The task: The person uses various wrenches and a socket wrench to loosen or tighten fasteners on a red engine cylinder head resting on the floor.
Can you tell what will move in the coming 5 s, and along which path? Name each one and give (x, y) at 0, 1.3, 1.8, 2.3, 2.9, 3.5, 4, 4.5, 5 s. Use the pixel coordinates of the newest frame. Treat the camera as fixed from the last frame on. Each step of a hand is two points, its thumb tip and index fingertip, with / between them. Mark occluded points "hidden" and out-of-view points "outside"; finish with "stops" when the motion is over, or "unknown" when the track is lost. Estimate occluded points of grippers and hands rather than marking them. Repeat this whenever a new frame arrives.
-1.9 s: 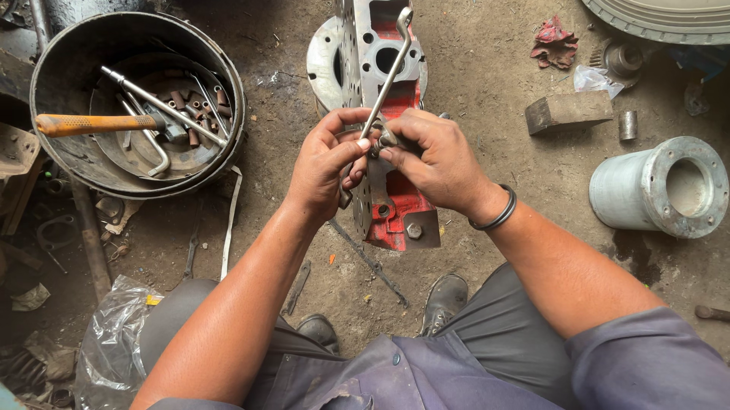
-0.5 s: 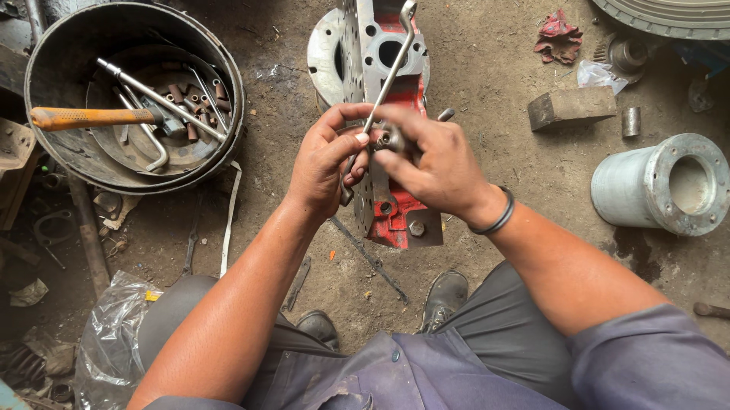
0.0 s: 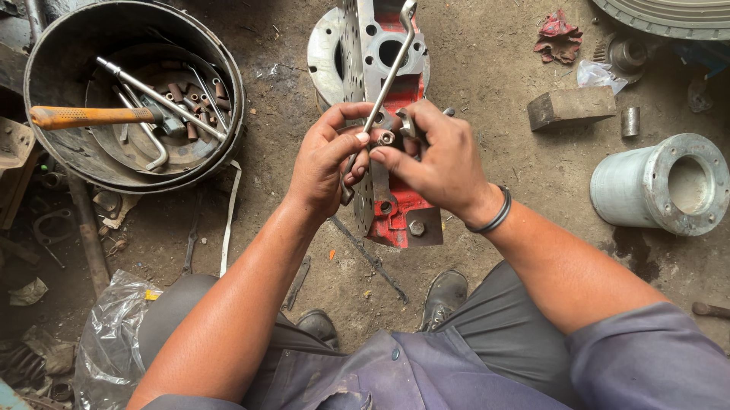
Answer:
long double-ended ring spanner: (378, 105) (377, 103) (379, 103) (382, 99) (404, 126) (398, 197) (414, 187) (460, 135) (484, 149)
short open-ended spanner: (422, 146) (420, 145) (415, 147) (415, 148) (420, 181) (405, 206) (373, 186) (326, 195) (344, 195)
left hand: (364, 136)/(372, 109) (365, 136)/(372, 109) (374, 140)/(373, 104) (376, 139)/(376, 107) (391, 167)/(392, 167) (399, 171)/(406, 160) (364, 151)/(374, 161) (355, 166)/(365, 157) (366, 159)/(378, 134)
right hand: (380, 152)/(395, 130) (384, 148)/(394, 128) (385, 146)/(391, 135) (385, 145)/(394, 139) (418, 147)/(405, 116) (418, 158)/(388, 177) (412, 164)/(389, 176) (449, 120)/(445, 140) (445, 136)/(447, 135)

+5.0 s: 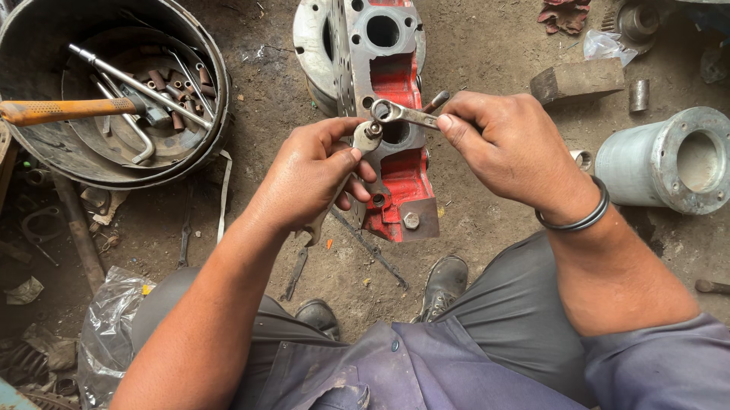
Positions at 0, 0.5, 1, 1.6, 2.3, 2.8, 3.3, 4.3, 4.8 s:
long double-ended ring spanner: (481, 134) (477, 140) (472, 151) (479, 157) (461, 171) (452, 181) (364, 219) (259, 177) (468, 142)
short open-ended spanner: (336, 186) (340, 184) (339, 184) (340, 177) (345, 174) (331, 169) (271, 133) (301, 104) (334, 126)
small hex nut on a stud: (374, 128) (376, 125) (375, 127) (377, 122) (374, 118) (375, 119) (359, 117) (366, 113) (374, 116)
left hand: (358, 148)/(371, 121) (362, 148)/(377, 117) (354, 162)/(377, 120) (354, 176)/(372, 110) (357, 171)/(368, 106) (353, 163)/(369, 112) (291, 125)/(299, 117) (318, 95)/(327, 82) (351, 97)/(364, 110)
right hand: (440, 122)/(443, 121) (434, 129)/(432, 124) (440, 142)/(427, 141) (497, 169)/(471, 170) (485, 188)/(469, 197) (464, 207)/(442, 194) (359, 231)/(350, 243) (247, 183)/(218, 192) (445, 132)/(462, 148)

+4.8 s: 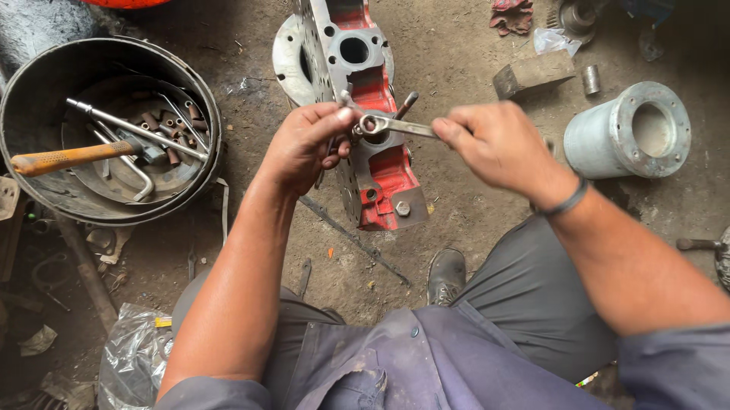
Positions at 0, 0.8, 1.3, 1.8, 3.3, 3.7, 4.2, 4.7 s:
long double-ended ring spanner: (459, 136) (388, 214) (427, 185) (392, 210) (438, 189) (326, 222) (457, 152) (370, 231)
left hand: (346, 108)/(359, 119) (363, 118)/(364, 134) (360, 121)/(368, 130) (360, 117)/(367, 121) (361, 120)/(372, 124) (360, 116)/(373, 128) (363, 118)/(371, 126) (365, 120)/(373, 134)
right hand: (437, 129)/(453, 141) (386, 204)/(375, 215) (422, 186)/(418, 202) (380, 202)/(377, 215) (434, 196)/(433, 214) (320, 228)/(309, 242) (454, 169)/(447, 185) (367, 243)/(354, 257)

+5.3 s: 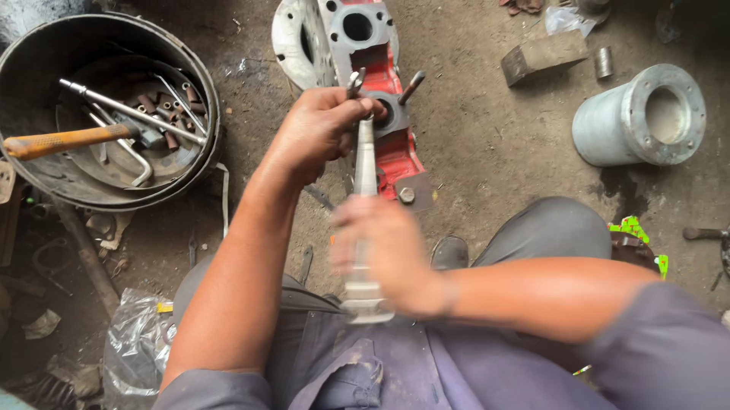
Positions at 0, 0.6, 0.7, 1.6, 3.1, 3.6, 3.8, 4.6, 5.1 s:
long double-ended ring spanner: (365, 211) (444, 167) (408, 190) (437, 175) (447, 175) (375, 205) (340, 204) (324, 199) (454, 151)
short open-ended spanner: (340, 120) (340, 120) (340, 118) (342, 120) (332, 119) (332, 115) (328, 123) (331, 132) (339, 120)
right hand: (362, 205)/(346, 217) (426, 176)/(430, 200) (385, 195)/(392, 222) (418, 195)/(428, 216) (439, 211)/(440, 217) (341, 214)/(345, 237) (293, 221)/(296, 241) (276, 217)/(273, 233) (461, 176)/(452, 191)

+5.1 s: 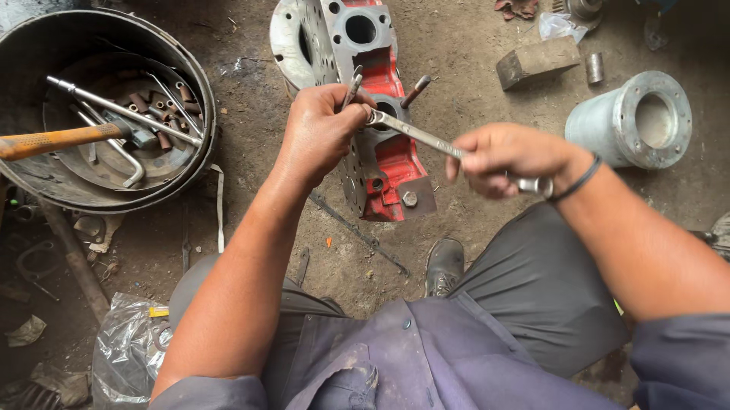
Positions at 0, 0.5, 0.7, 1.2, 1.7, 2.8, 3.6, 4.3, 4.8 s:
long double-ended ring spanner: (456, 151) (341, 206) (426, 186) (337, 196) (461, 147) (357, 206) (453, 141) (358, 207) (451, 163)
right hand: (463, 175)/(453, 191) (296, 226)/(299, 254) (410, 229)/(412, 237) (293, 214)/(290, 223) (463, 172)/(456, 186) (323, 238)/(323, 263) (469, 143)/(475, 169) (358, 204)/(346, 214) (446, 166)/(433, 184)

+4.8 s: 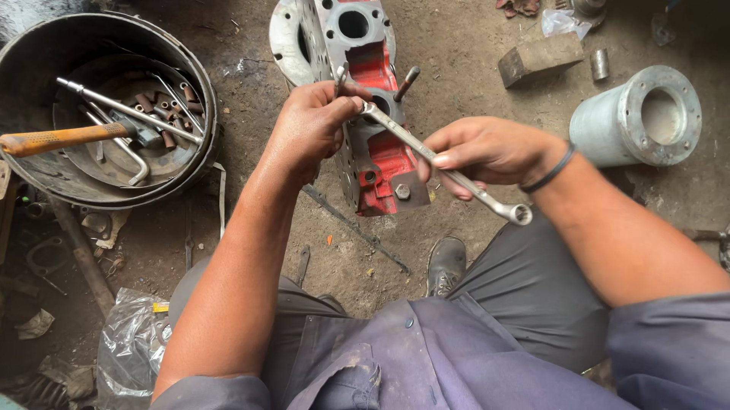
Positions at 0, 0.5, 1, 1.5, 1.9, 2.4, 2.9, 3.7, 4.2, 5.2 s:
long double-ended ring spanner: (440, 163) (338, 211) (344, 207) (446, 160) (321, 203) (425, 177) (406, 204) (384, 210) (374, 210) (344, 209)
right hand: (435, 165)/(423, 183) (332, 203)/(321, 224) (344, 201)/(331, 225) (440, 167)/(432, 192) (320, 210)/(307, 236) (403, 185)/(407, 208) (382, 230)/(389, 244) (355, 230)/(355, 250) (335, 221)/(339, 238) (302, 226)/(302, 245)

